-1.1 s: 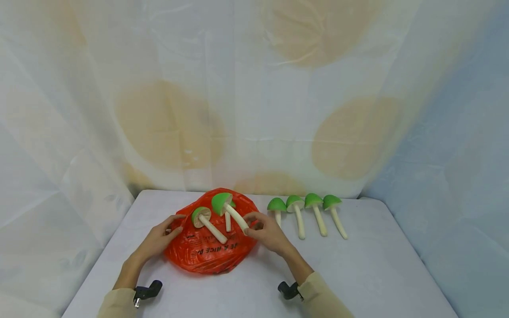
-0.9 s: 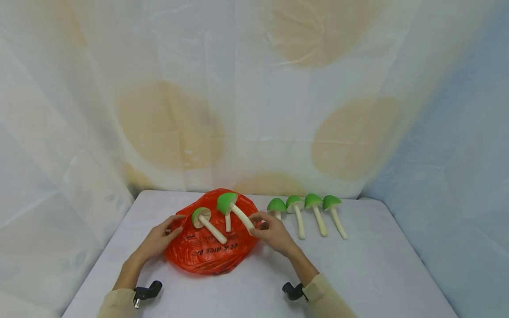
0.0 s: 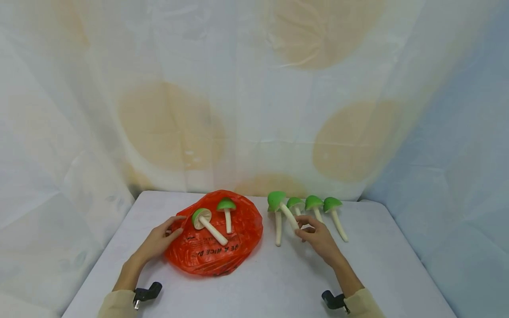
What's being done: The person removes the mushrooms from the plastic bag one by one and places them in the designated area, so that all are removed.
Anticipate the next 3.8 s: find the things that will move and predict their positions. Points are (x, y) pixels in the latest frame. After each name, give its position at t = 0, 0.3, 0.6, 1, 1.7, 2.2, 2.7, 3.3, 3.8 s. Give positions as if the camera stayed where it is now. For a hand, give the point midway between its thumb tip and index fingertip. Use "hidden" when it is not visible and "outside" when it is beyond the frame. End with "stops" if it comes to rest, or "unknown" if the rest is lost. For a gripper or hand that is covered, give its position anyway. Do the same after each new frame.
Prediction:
green-capped toy mushroom: (282, 208) (306, 206) (319, 206) (333, 205) (357, 205) (361, 209) (356, 212) (354, 217) (354, 218)
right hand: (295, 225) (316, 224) (327, 223) (340, 222) (360, 222) (364, 225) (362, 227) stops

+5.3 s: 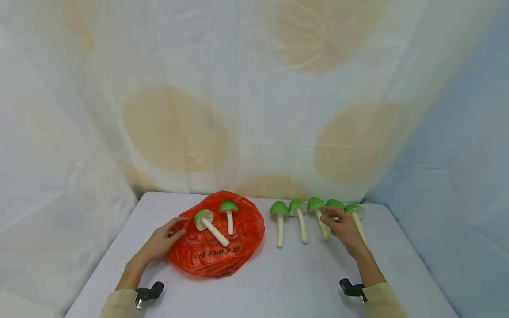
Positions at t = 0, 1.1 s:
right hand: (322, 213) (261, 218)

